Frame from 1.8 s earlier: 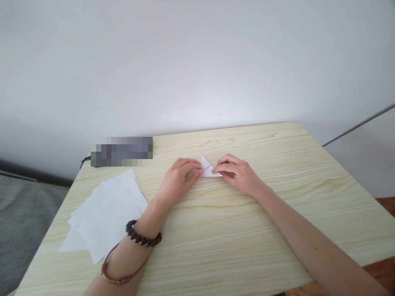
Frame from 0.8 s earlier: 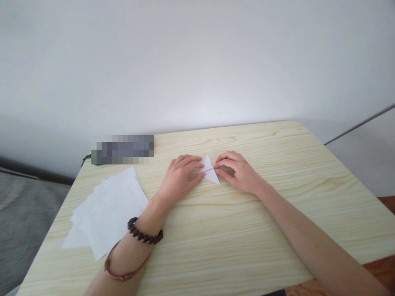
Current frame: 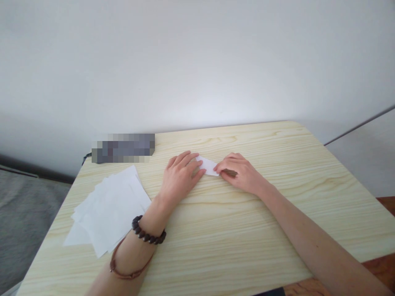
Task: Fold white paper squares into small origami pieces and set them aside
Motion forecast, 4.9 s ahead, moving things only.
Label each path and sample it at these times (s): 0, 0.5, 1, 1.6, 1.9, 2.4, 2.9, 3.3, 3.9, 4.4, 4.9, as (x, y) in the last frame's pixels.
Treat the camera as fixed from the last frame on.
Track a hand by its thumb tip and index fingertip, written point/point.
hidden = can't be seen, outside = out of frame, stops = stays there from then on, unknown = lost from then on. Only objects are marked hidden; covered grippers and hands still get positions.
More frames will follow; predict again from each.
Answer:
left hand: (203, 169)/(202, 165) (205, 171)/(206, 174) (202, 174)/(207, 175) (201, 175)/(215, 174) (201, 175)/(214, 172) (200, 176)/(214, 174) (200, 177)/(214, 170) (201, 177)/(213, 173) (204, 177)/(214, 173) (206, 179)/(212, 175) (208, 180)/(212, 177)
right hand: (221, 172)/(217, 175) (217, 170)/(217, 171) (213, 167)/(218, 169) (214, 166)/(221, 168) (214, 165)/(221, 167) (219, 168)/(220, 167) (222, 165)/(225, 169) (222, 166)/(225, 168) (221, 167)/(225, 160) (226, 165)/(228, 159) (226, 164)/(224, 160)

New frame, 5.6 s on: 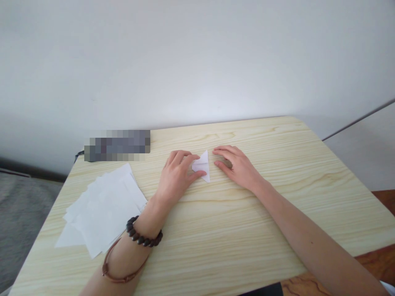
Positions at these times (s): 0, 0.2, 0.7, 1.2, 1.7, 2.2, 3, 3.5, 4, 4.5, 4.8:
left hand: (202, 171)/(200, 160) (202, 170)/(204, 165) (199, 166)/(203, 165) (202, 168)/(206, 167) (202, 169)/(206, 165) (201, 169)/(208, 164) (191, 168)/(207, 164) (193, 167)/(204, 162) (188, 169)/(203, 161) (186, 168)/(204, 161) (183, 170)/(205, 160)
right hand: (216, 162)/(210, 154) (215, 163)/(210, 153) (211, 169)/(211, 160) (215, 161)/(217, 164) (214, 163)/(210, 164) (215, 158)/(217, 161) (214, 171)/(203, 167) (215, 171)/(202, 168) (214, 171)/(202, 166) stops

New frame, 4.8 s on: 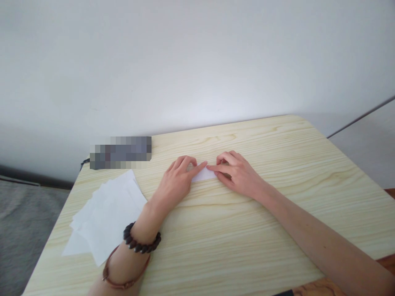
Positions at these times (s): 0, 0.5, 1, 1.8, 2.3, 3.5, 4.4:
left hand: (186, 173)/(207, 163) (189, 175)/(206, 163) (189, 175)/(206, 164) (199, 173)/(205, 170) (205, 178)/(207, 171) (200, 172)/(202, 171) (202, 174)/(205, 169)
right hand: (216, 172)/(207, 169) (223, 174)/(217, 177) (227, 174)/(226, 181) (217, 173)/(213, 167) stops

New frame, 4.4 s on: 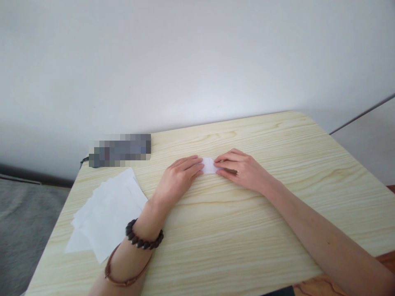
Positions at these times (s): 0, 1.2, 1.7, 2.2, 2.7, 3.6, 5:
left hand: (202, 172)/(205, 166) (206, 181)/(209, 172) (201, 172)/(205, 169) stops

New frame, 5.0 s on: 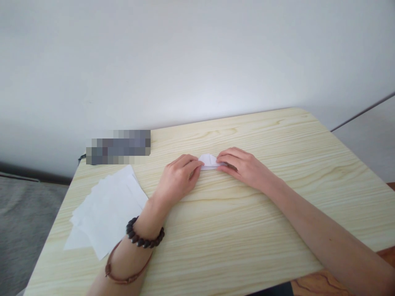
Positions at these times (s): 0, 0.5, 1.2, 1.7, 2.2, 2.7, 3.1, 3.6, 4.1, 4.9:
right hand: (218, 170)/(215, 165) (220, 162)/(217, 164) (224, 158)/(220, 159) (222, 163)/(217, 159) (223, 160)/(221, 162) (223, 162)/(219, 162) (222, 159)/(217, 160) (225, 161)/(212, 161) (225, 160)/(212, 162) (219, 163)/(213, 164)

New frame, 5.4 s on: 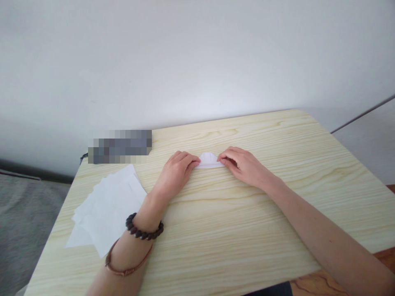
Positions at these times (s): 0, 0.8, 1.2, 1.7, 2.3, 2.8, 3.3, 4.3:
left hand: (197, 162)/(200, 164) (195, 161)/(197, 159) (195, 163)/(208, 164) (189, 165)/(209, 161) (189, 166)/(209, 162) (183, 166)/(201, 164) (200, 166)/(197, 155) (203, 168)/(208, 173)
right hand: (222, 160)/(218, 162) (222, 160)/(219, 159) (224, 160)/(213, 163) (230, 162)/(210, 162) (224, 166)/(212, 163) (228, 161)/(221, 164) (214, 162)/(217, 159) (222, 164)/(222, 179)

